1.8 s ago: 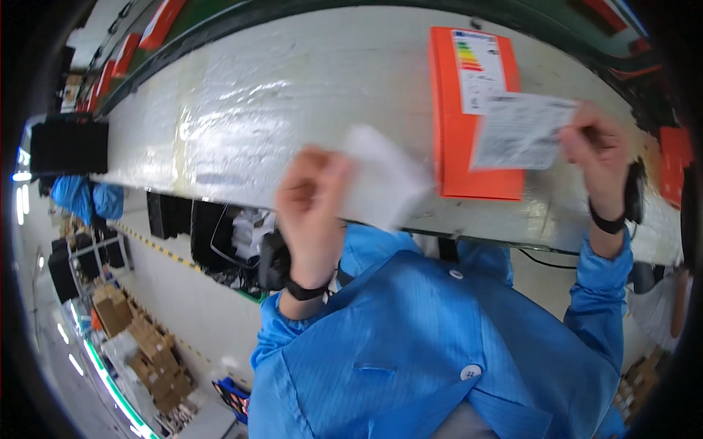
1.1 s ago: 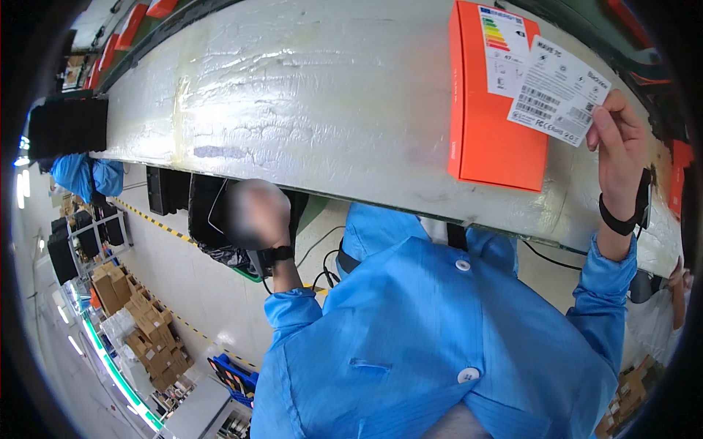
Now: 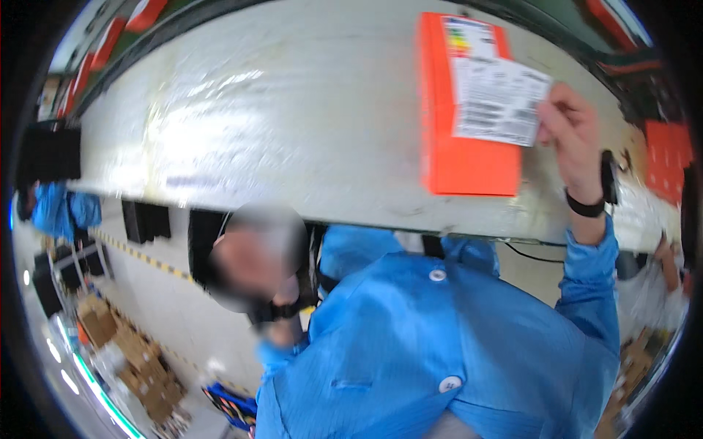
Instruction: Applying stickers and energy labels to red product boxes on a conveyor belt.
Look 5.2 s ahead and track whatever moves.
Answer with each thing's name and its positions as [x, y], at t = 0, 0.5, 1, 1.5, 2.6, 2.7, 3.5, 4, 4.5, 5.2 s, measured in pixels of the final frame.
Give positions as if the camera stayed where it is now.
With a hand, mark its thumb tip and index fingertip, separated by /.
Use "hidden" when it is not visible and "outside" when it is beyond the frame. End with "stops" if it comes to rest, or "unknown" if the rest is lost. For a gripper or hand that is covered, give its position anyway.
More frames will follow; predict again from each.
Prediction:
red product box: [469, 105] [469, 105] [469, 105] [469, 105] [507, 104] [514, 113] hidden hidden hidden hidden
red product box: hidden hidden hidden hidden hidden hidden outside outside outside [494, 76]
white barcode sticker: [501, 101] [499, 129] [487, 145] [485, 146] [542, 155] [555, 154] hidden hidden hidden hidden
white barcode sticker: hidden hidden hidden hidden hidden hidden hidden [449, 13] outside [457, 154]
left hand: [241, 234]/[249, 233] [443, 138]/[426, 151] [434, 163]/[418, 169] [431, 165]/[412, 170] [450, 62]/[409, 40] [458, 84]/[409, 65] outside [435, 5]/outside outside [450, 159]/[460, 137]
right hand: [539, 105]/[532, 107] [513, 129]/[517, 142] [502, 144]/[508, 156] [497, 145]/[511, 156] [465, 197]/[479, 115] [504, 172]/[528, 96] [477, 61]/[475, 34] [496, 35]/[489, 39] [527, 22]/[525, 18] [531, 128]/[510, 101]

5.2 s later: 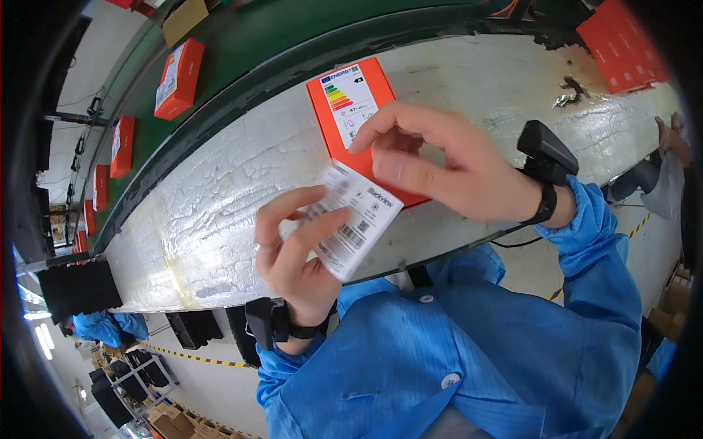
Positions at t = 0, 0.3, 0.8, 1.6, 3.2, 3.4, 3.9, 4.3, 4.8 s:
white barcode sticker: [351, 219] [327, 229] [335, 237] [318, 253] [362, 182] [369, 178] [375, 176] [383, 171] [378, 176]
left hand: [355, 222]/[340, 211] [360, 236]/[342, 233] [354, 230]/[333, 191] [352, 229]/[338, 210] [345, 188]/[343, 197] [350, 186]/[348, 195] [350, 192]/[344, 200] [347, 190]/[340, 201] [346, 185]/[342, 196]
right hand: [387, 172]/[371, 154] [380, 199]/[378, 195] [381, 202]/[391, 191] [378, 196]/[372, 195] [405, 156]/[418, 163] [409, 155]/[422, 163] [406, 162]/[419, 167] [407, 165]/[421, 168] [399, 167]/[423, 162]

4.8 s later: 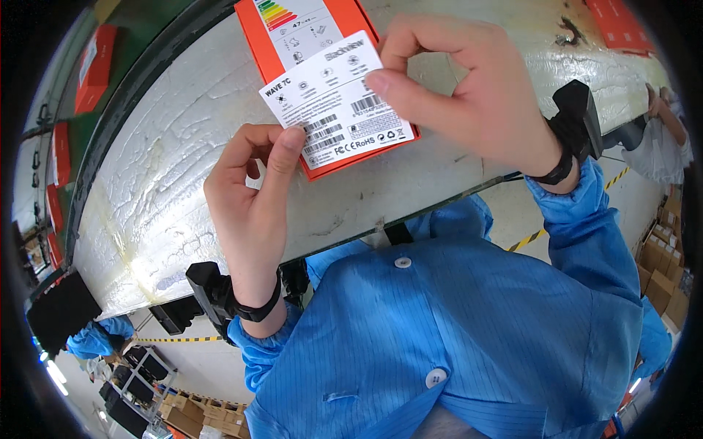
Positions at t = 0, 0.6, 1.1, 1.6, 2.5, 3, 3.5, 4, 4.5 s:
red product box: [324, 75] [324, 75] [324, 75] [324, 75] [395, 21] outside outside stops
white barcode sticker: [336, 100] [339, 104] [337, 104] [339, 106] [462, 25] outside hidden hidden hidden
white barcode sticker: hidden hidden hidden hidden outside outside [352, 91] [340, 89] [473, 129]
left hand: [294, 129]/[292, 144] [298, 131]/[295, 144] [300, 134]/[294, 145] [313, 131]/[275, 161] outside unknown
right hand: [369, 93]/[404, 86] [386, 94]/[402, 87] [385, 97]/[401, 90] [380, 86]/[410, 84] [447, 54]/outside unknown

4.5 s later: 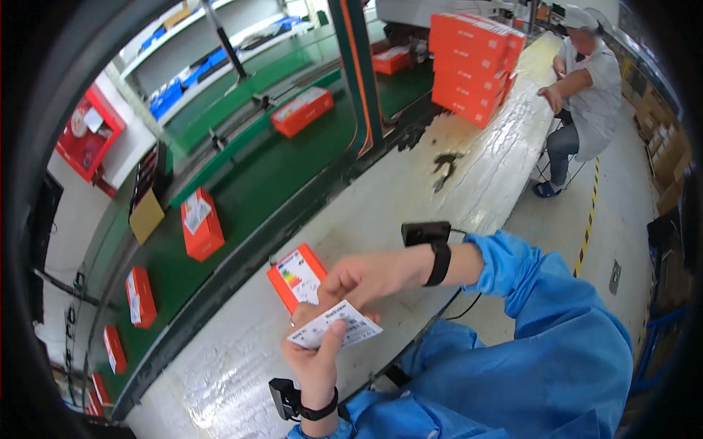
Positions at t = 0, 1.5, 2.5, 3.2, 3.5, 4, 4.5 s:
red product box: [302, 112] [302, 112] [318, 110] [386, 99] [436, 150] [452, 118] [452, 118]
red product box: [201, 224] [201, 224] [201, 224] [201, 224] [201, 224] [201, 224] [279, 151]
white barcode sticker: [335, 327] hidden hidden hidden [257, 350] [281, 388] [282, 394]
left hand: [337, 320]/[327, 304] [264, 328]/[277, 337] [265, 332]/[270, 330] [251, 331]/[253, 330] [252, 347]/[245, 344] [273, 385]/[261, 381] [271, 389]/[256, 387]
right hand: [332, 324]/[330, 326] [388, 75]/[388, 59] [352, 110]/[347, 88] [376, 109]/[394, 80] [429, 165]/[442, 132] [305, 185]/[299, 165] [274, 156]/[283, 137]

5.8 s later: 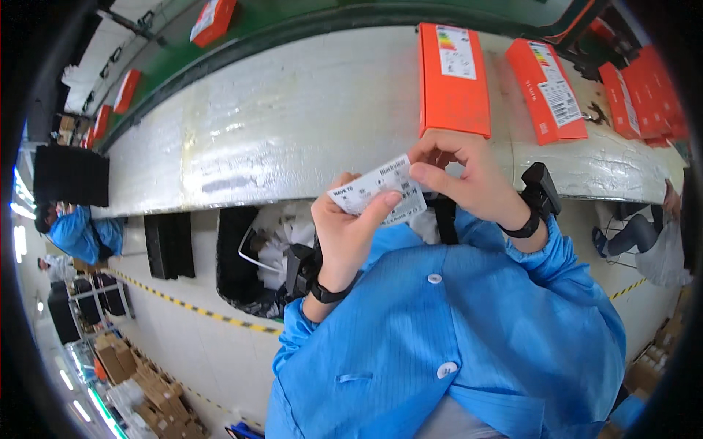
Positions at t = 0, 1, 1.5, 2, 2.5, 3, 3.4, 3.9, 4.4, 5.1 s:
red product box: [453, 83] [453, 83] [453, 83] [453, 83] [453, 83] [453, 83] [453, 83] [453, 83] [453, 83] [464, 74]
white barcode sticker: [379, 192] [542, 91] [552, 71] [531, 83] [486, 92] [478, 103] [471, 113] [467, 114] [464, 115] [447, 115]
left hand: [395, 191]/[382, 188] outside unknown
right hand: [417, 173]/[421, 173] [583, 111]/[577, 106] [579, 85]/[579, 89] [559, 84]/[560, 91] [517, 85]/[517, 88] [500, 88]/[507, 101] [494, 95]/[497, 106] [492, 97]/[495, 107] [491, 97]/[493, 105] [487, 83]/[505, 87]

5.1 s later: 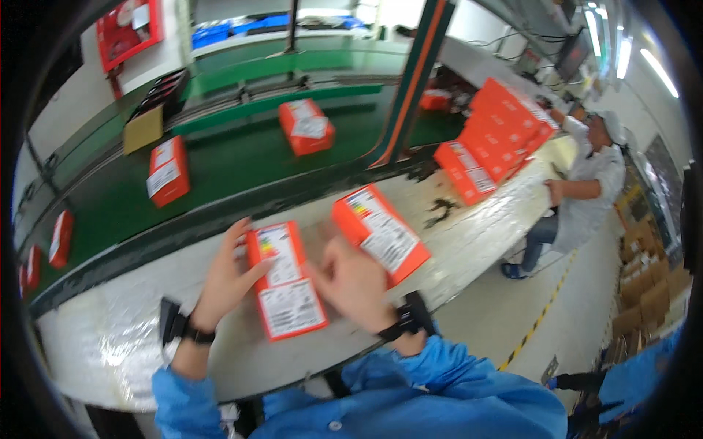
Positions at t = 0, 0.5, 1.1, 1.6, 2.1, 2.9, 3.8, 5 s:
red product box: [285, 280] [285, 284] [353, 229] [417, 210] [420, 211] stops
red product box: [306, 126] [306, 126] [306, 126] [306, 126] [342, 118] [281, 273] [261, 291] [241, 303]
red product box: [168, 171] [168, 171] [168, 171] [168, 171] [168, 171] [223, 151] [137, 337] [139, 347]
white barcode sticker: [291, 307] [312, 283] [395, 247] hidden hidden [442, 228] stops
white barcode sticker: [310, 127] [310, 127] [310, 127] [310, 127] [342, 117] [261, 319] [275, 310] [244, 365]
left hand: [268, 264]/[248, 226] [244, 297]/[230, 284] outside [216, 402]/[198, 369] [284, 314]/[276, 276] [238, 173]/[215, 158] [157, 371]/[132, 346] [269, 357]/[260, 348]
right hand: [310, 272]/[329, 267] [309, 330]/[290, 280] [382, 274]/[379, 211] [421, 218]/[427, 184] [330, 140]/[343, 118] [292, 327]/[284, 275] [281, 346]/[276, 296] [296, 332]/[296, 332]

